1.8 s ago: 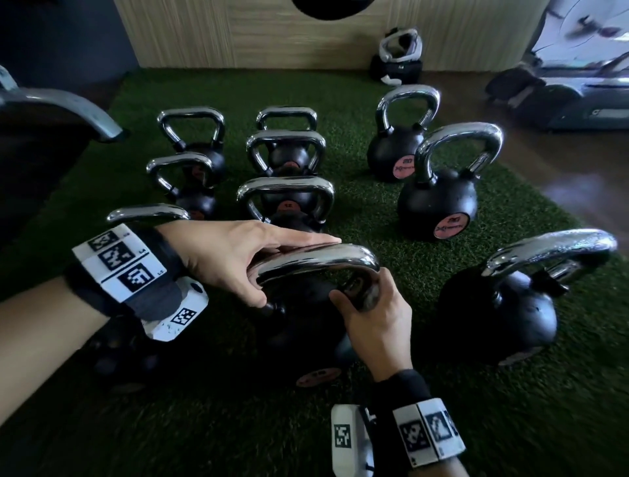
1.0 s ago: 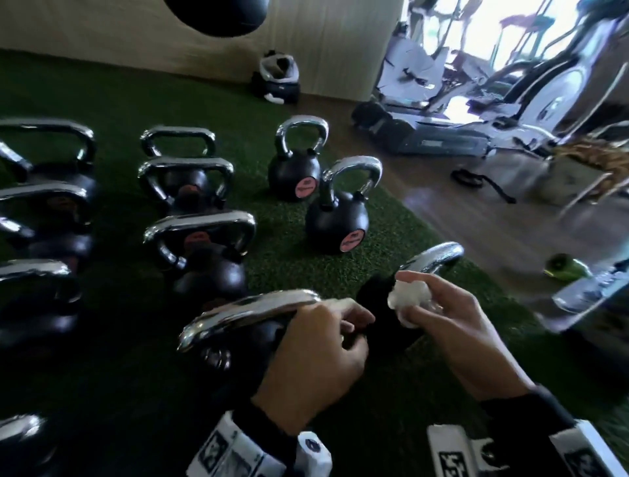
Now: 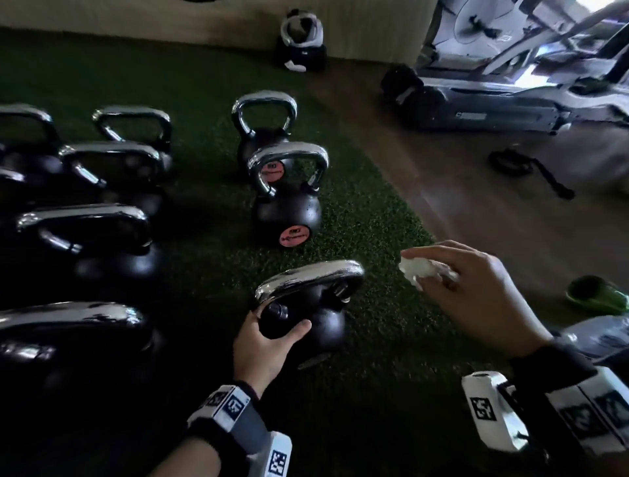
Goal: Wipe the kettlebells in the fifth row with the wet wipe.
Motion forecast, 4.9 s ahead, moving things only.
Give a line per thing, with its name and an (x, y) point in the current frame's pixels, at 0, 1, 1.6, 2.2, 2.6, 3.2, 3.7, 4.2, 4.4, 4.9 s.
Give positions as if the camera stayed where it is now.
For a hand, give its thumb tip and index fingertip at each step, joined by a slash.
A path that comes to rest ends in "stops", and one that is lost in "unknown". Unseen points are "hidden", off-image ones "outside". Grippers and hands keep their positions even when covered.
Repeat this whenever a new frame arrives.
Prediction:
white wet wipe: (421, 269) (333, 255) (353, 259) (351, 309) (310, 343) (310, 242) (296, 261) (258, 303) (267, 322) (262, 296)
left hand: (310, 325)/(279, 306) (305, 324)/(272, 305) (305, 324)/(275, 305) (303, 327)/(270, 307) (291, 323)/(319, 329) (309, 263)/(309, 236) (291, 291)/(291, 264) (246, 314)/(244, 296) (265, 321)/(258, 304) (266, 299)/(264, 293)
right hand: (419, 280)/(404, 255) (345, 272)/(337, 243) (369, 285)/(353, 254) (356, 305)/(347, 299) (320, 346)/(316, 336) (326, 306)/(342, 285) (329, 302)/(339, 287) (326, 303)/(335, 289) (324, 302)/(336, 285) (350, 329)/(344, 298)

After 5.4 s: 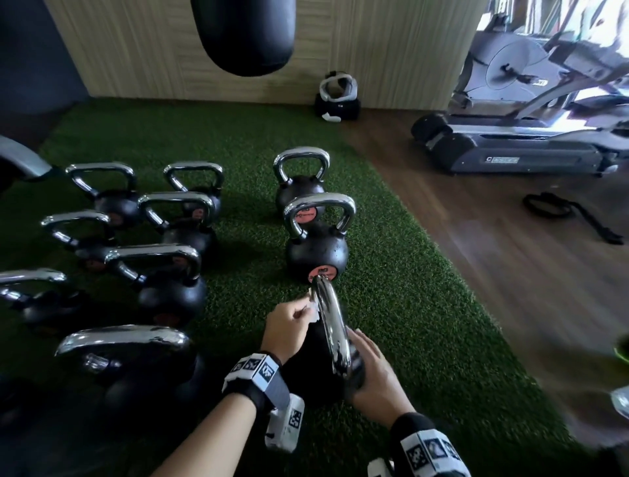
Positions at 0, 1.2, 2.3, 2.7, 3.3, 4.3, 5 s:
white wet wipe: (313, 310) (324, 309) (326, 376) (311, 329) (370, 316) (336, 298) (331, 275)
left hand: (311, 309)/(312, 304) (325, 323)/(321, 307) (331, 385)/(330, 372) (304, 332)/(303, 325) (320, 381)/(301, 320) (333, 371)/(311, 316) (333, 365)/(312, 312)
right hand: (340, 391)/(339, 334) (320, 395)/(342, 321) (327, 381)/(341, 324) (333, 341)/(332, 312) (369, 328)/(374, 304) (336, 300)/(335, 286) (347, 288)/(337, 271)

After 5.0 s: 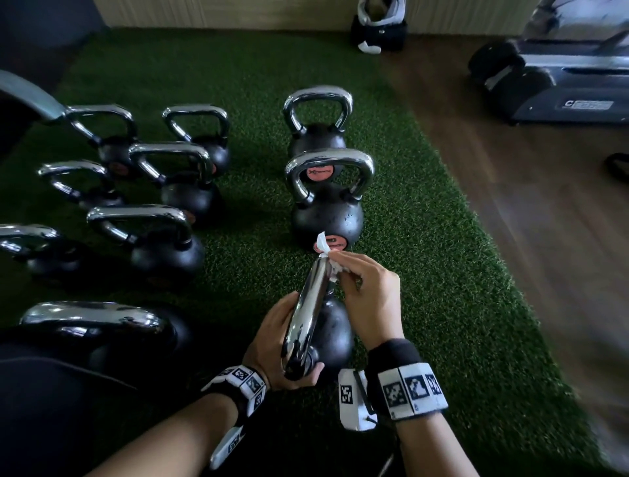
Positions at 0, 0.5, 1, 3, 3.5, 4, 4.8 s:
white wet wipe: (327, 256) (320, 332) (316, 363) (332, 283) (356, 271) (317, 240) (399, 283)
black kettlebell with chrome handle: (318, 323) (319, 321) (319, 320) hidden (318, 319) (323, 319) (339, 321)
right hand: (346, 273)/(334, 252) (309, 356)/(315, 336) (322, 373)/(310, 352) (333, 280)/(336, 281) (348, 270)/(347, 258) (330, 278)/(318, 268) (390, 305)/(381, 281)

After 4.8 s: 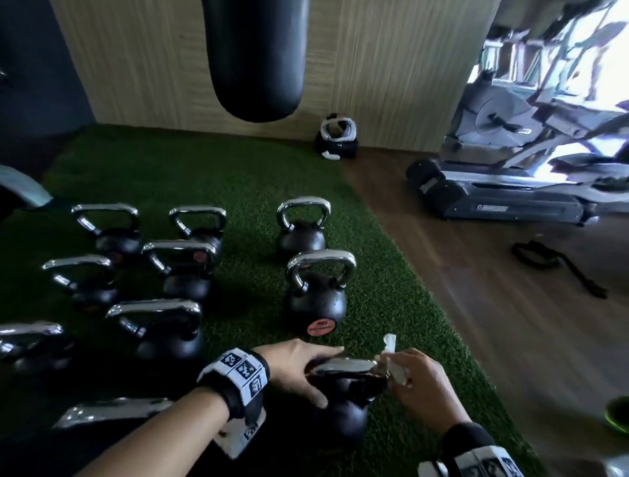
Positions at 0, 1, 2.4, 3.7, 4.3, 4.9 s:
white wet wipe: (392, 360) (358, 258) (351, 251) (325, 271) (330, 247) (290, 259)
black kettlebell with chrome handle: (340, 398) (327, 367) stops
black kettlebell with chrome handle: (317, 295) (319, 290) (319, 289) (324, 280) (325, 290) (319, 291)
left hand: (323, 401)/(344, 345) (318, 298)/(301, 285) (316, 297)/(300, 284) (316, 264)/(327, 266) (330, 247)/(332, 239) (285, 259)/(285, 254)
right hand: (387, 380)/(378, 360) (360, 263)/(352, 250) (360, 261)/(351, 246) (322, 275)/(337, 267) (334, 283)/(339, 276) (331, 284)/(337, 279)

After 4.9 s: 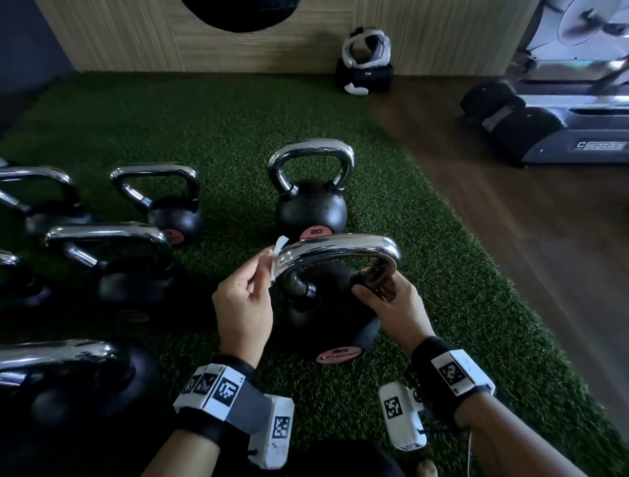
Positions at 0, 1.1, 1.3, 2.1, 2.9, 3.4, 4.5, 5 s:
white wet wipe: (278, 254) (292, 264) (312, 256) (318, 243) (335, 295) (327, 332) (324, 261) (379, 246)
left hand: (267, 256)/(269, 245) (303, 266)/(292, 260) (318, 251)/(313, 246) (316, 235)/(327, 233) (328, 298)/(331, 274) (333, 332)/(339, 318) (297, 232)/(323, 250) (330, 339)/(307, 259)
right hand: (354, 290)/(364, 279) (378, 333)/(378, 310) (378, 349)/(358, 318) (326, 297)/(336, 274) (326, 298)/(334, 273) (324, 297)/(336, 271) (330, 261)/(328, 239) (382, 242)/(387, 238)

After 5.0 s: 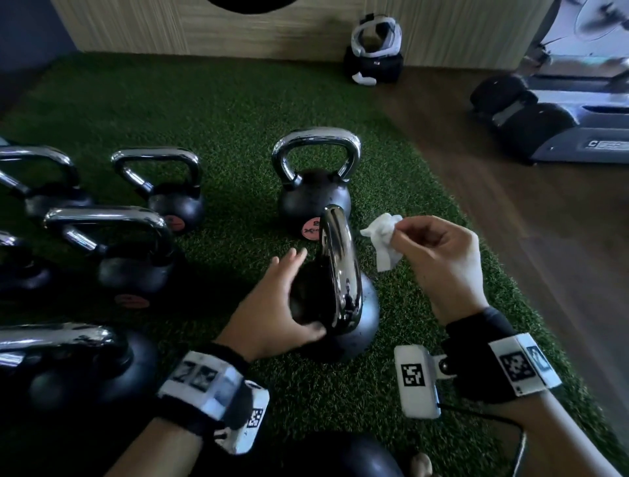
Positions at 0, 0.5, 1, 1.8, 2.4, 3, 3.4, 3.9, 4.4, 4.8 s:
white wet wipe: (383, 239) (367, 241) (354, 243) (346, 244) (339, 306) (343, 305) (337, 316) (341, 278) (351, 242) (316, 228)
black kettlebell with chrome handle: (336, 290) (335, 289) (336, 287) (339, 283) (336, 284) (337, 284) (332, 283) (327, 283) stops
left hand: (329, 331)/(309, 250) (356, 322)/(321, 260) (342, 319)/(327, 254) (344, 335)/(332, 259) (343, 336)/(338, 263) (344, 336)/(332, 260) (343, 333)/(324, 258) (344, 332)/(325, 262) (345, 333)/(325, 266) (344, 331)/(318, 257)
right hand: (386, 235)/(392, 231) (350, 245)/(349, 240) (351, 240)/(360, 221) (350, 245)/(345, 231) (336, 301)/(344, 287) (335, 293)/(332, 282) (321, 299)/(317, 304) (335, 272)/(325, 258) (334, 257)/(350, 242) (351, 233)/(349, 231)

